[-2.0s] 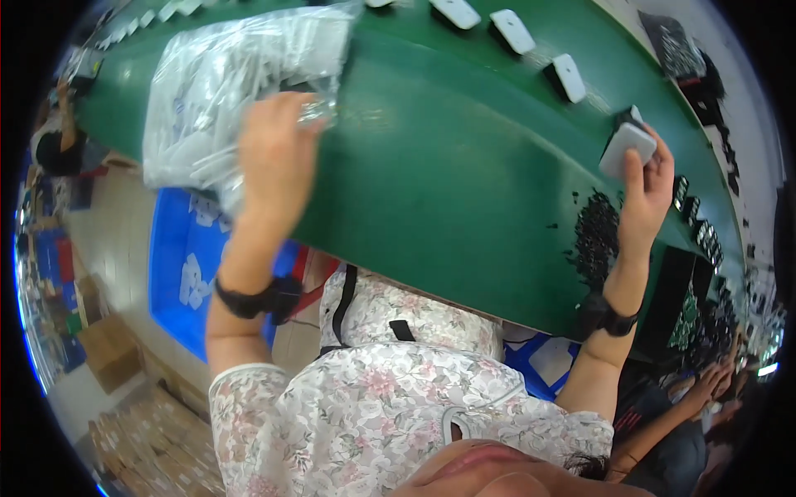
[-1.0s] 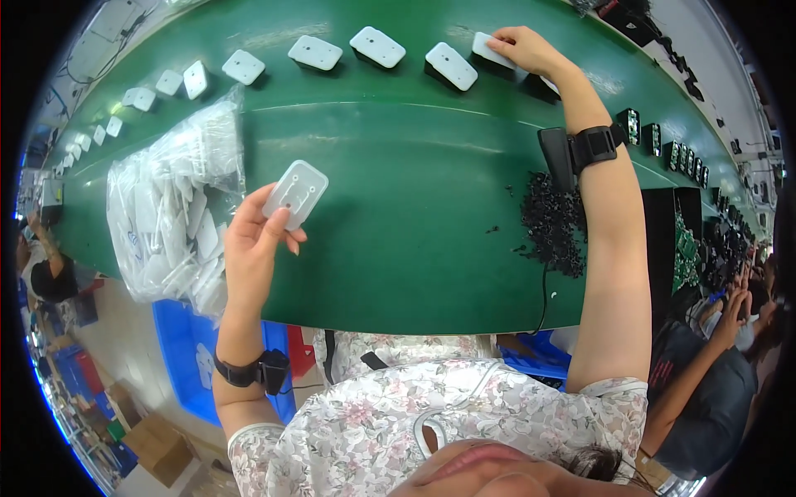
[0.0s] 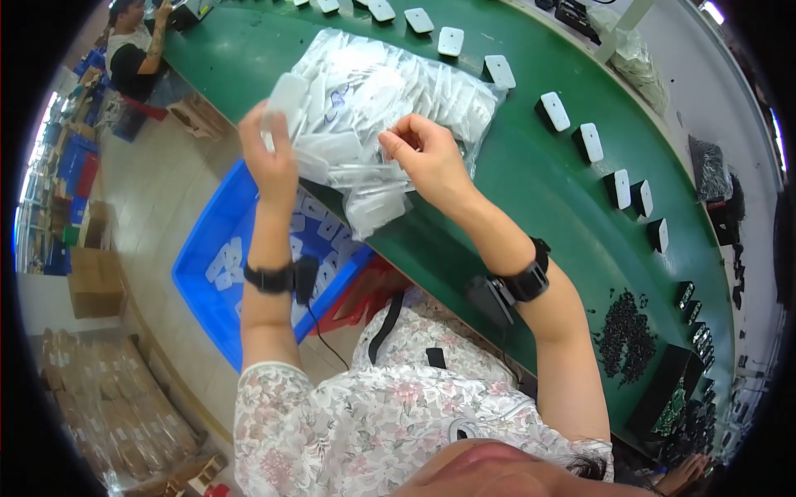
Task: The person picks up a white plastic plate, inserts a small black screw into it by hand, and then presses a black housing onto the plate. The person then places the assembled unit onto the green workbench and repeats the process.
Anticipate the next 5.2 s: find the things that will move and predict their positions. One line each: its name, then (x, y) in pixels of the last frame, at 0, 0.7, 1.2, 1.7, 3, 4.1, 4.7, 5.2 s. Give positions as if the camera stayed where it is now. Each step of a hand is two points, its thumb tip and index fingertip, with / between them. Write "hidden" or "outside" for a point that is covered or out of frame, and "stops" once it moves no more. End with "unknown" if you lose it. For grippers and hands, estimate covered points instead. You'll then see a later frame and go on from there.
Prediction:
clear plastic bag of white plates: (379, 114) (347, 128) (360, 139) (385, 128) stops
white plastic plate: (284, 106) (394, 83) (302, 178) (332, 169) (537, 226) (632, 309) (572, 246) (560, 257)
handful of white plastic plates: hidden hidden hidden (397, 157) (510, 201) stops
left hand: (277, 119)/(268, 111) (353, 84)/(370, 93) (269, 198)/(282, 182) (327, 188)/(328, 175) (521, 222)/(525, 215) (634, 297)/(632, 295) (582, 230)/(578, 225) (559, 250)/(563, 234)
right hand: (379, 139)/(381, 142) (411, 106)/(410, 83) (444, 59)/(447, 55) (365, 147)/(366, 120) (647, 324)/(658, 321) (643, 347)/(645, 332) (573, 339)/(591, 318) (616, 326)/(622, 332)

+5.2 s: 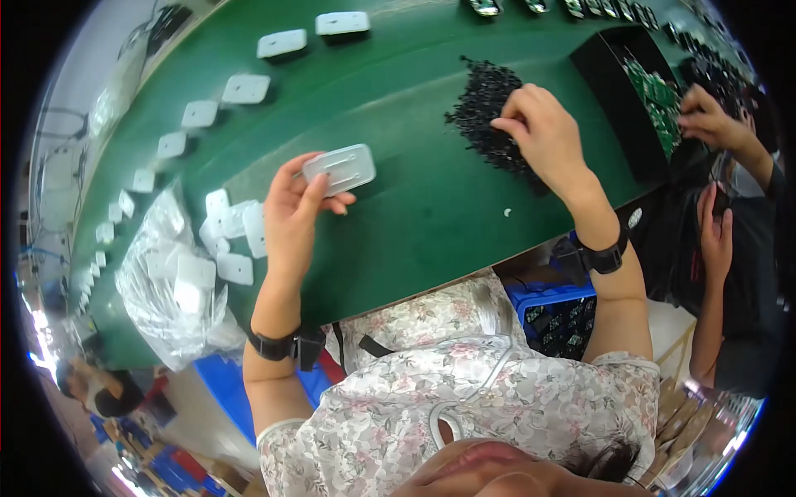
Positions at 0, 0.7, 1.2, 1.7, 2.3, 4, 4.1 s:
white plastic plate: (340, 170) (307, 157) (321, 165) (319, 169) (333, 168) (355, 185) (352, 181)
left hand: (321, 176)/(317, 153) (310, 178)/(313, 159) (337, 183)/(328, 175) (331, 183)/(323, 179) (336, 186)/(330, 168) (332, 190)/(345, 172) (327, 189)/(341, 167)
right hand: (501, 119)/(516, 115) (344, 143)/(341, 130) (336, 179)/(343, 164) (354, 179)/(355, 173) (349, 176)/(353, 167) (352, 190)/(365, 169) (351, 187)/(364, 167)

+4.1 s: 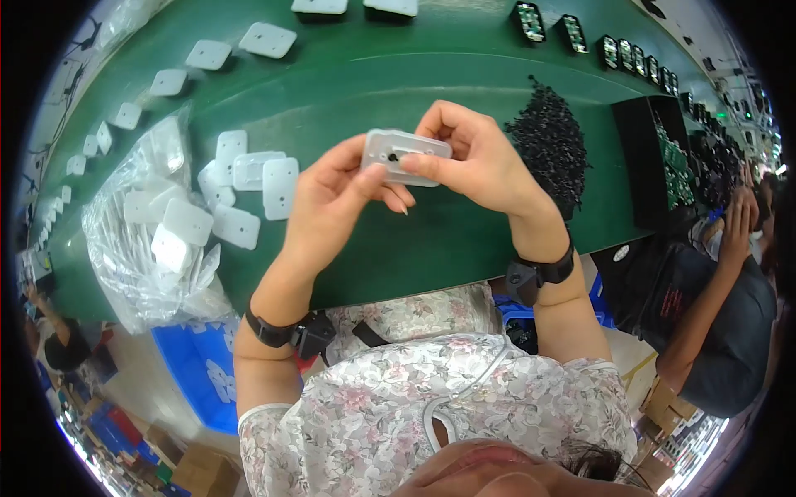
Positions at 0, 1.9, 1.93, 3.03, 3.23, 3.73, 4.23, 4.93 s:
white plastic plate: (405, 158) (379, 177) (379, 177) hidden hidden (402, 139) (458, 45) (451, 4)
black plastic housing: (529, 21) (368, 161) (368, 161) (373, 166) (380, 169) (385, 121) (446, 23) (443, 16)
left hand: (380, 160)/(394, 141) (328, 190)/(367, 152) (328, 190)/(367, 153) (326, 203)/(362, 169) (341, 209)/(366, 171) (378, 154)/(368, 135) (304, 184)/(305, 151) (259, 214)/(273, 174)
right hand: (406, 164)/(418, 147) (413, 170)/(385, 149) (413, 171)/(386, 149) (418, 185)/(388, 163) (421, 187)/(390, 166) (420, 133)/(410, 92) (465, 36)/(467, 9) outside

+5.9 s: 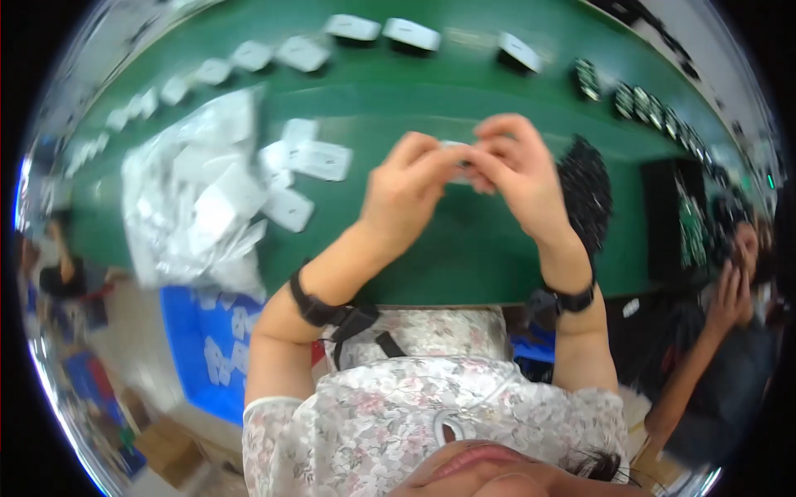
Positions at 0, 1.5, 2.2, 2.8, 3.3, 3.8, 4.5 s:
white plastic plate: (456, 163) (463, 189) (449, 154) (414, 127) (176, 458) (351, 264) (470, 147)
left hand: (443, 169)/(463, 149) (464, 171)/(460, 166) (436, 142)/(437, 112) (397, 126)/(398, 125) (180, 444)/(182, 420) outside (454, 147)/(457, 157)
right hand: (474, 158)/(476, 138) (480, 167)/(485, 168) (492, 140)/(494, 141) (502, 159)/(506, 160) (552, 165)/(549, 169) (507, 182)/(504, 183) (492, 144)/(491, 139)

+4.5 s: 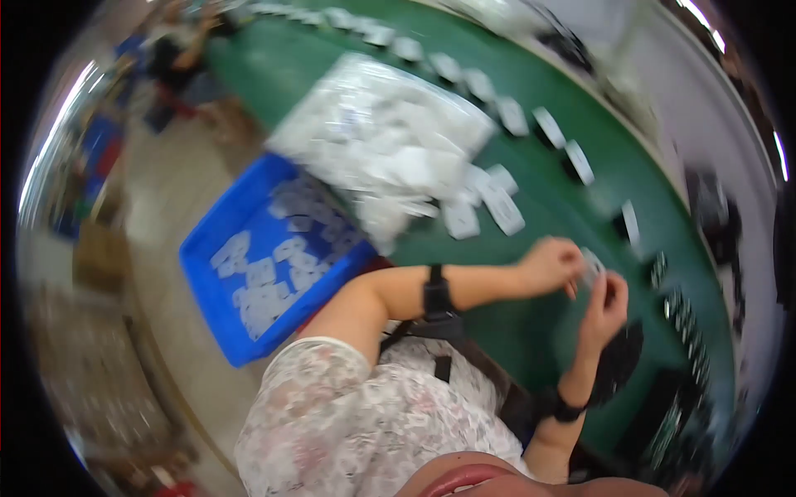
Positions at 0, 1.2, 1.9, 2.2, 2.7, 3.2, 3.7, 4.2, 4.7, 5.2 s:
white plastic plate: (591, 268) (578, 261) (572, 270) (574, 281) (538, 244) (533, 260) (491, 355) (539, 246) (549, 274) (551, 273)
small black screw: hidden (570, 265) (567, 271) (568, 275) (539, 235) (534, 252) (492, 353) (542, 239) hidden hidden
black plastic housing: (655, 270) (655, 270) (655, 270) (655, 270) (642, 241) (627, 270) (588, 305) (584, 294) (562, 272) (550, 275)
left hand: (581, 262)/(576, 269) (565, 264)/(566, 264) (567, 269)/(562, 269) (565, 275)/(566, 275) (543, 221)/(544, 223) (574, 229)/(593, 216) (484, 494)/outside (534, 275)/(536, 229) (525, 260)/(556, 238) (511, 268)/(547, 266)
right hand: (602, 276)/(602, 273) (576, 273)/(582, 275) (569, 276)/(581, 275) (573, 281)/(582, 288) (624, 229)/(640, 230) (625, 271)/(634, 258) (586, 309)/(600, 292) (586, 303)/(599, 287) (567, 284)/(576, 265) (555, 290)/(561, 270)

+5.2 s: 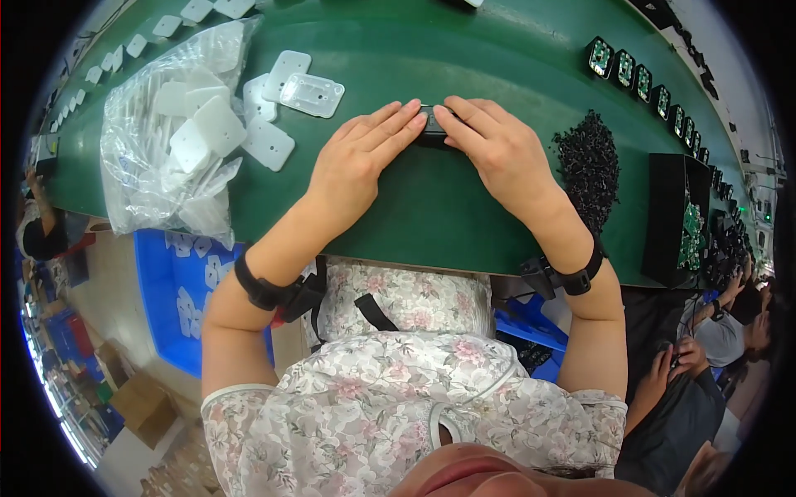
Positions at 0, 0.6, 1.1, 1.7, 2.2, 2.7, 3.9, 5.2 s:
white plastic plate: (434, 122) (438, 119) (467, 99) (459, 101) (481, 106) (445, 134) (429, 152) (431, 160)
black plastic housing: (432, 125) (441, 108) (471, 76) (469, 72) (471, 79) (456, 113) (499, 118) (499, 118)
left hand: (380, 146)/(422, 116) (416, 118)/(413, 89) (461, 100)/(446, 82) (451, 98)/(442, 89) (462, 102)/(450, 92) (433, 129)/(434, 98) (414, 168)/(428, 106) (420, 152)/(408, 141)
right hand: (454, 137)/(444, 111) (454, 95)/(443, 79) (501, 89)/(483, 59) (493, 93)/(478, 69) (497, 95)/(490, 64) (486, 118)/(475, 82) (466, 155)/(461, 146) (452, 158)/(451, 150)

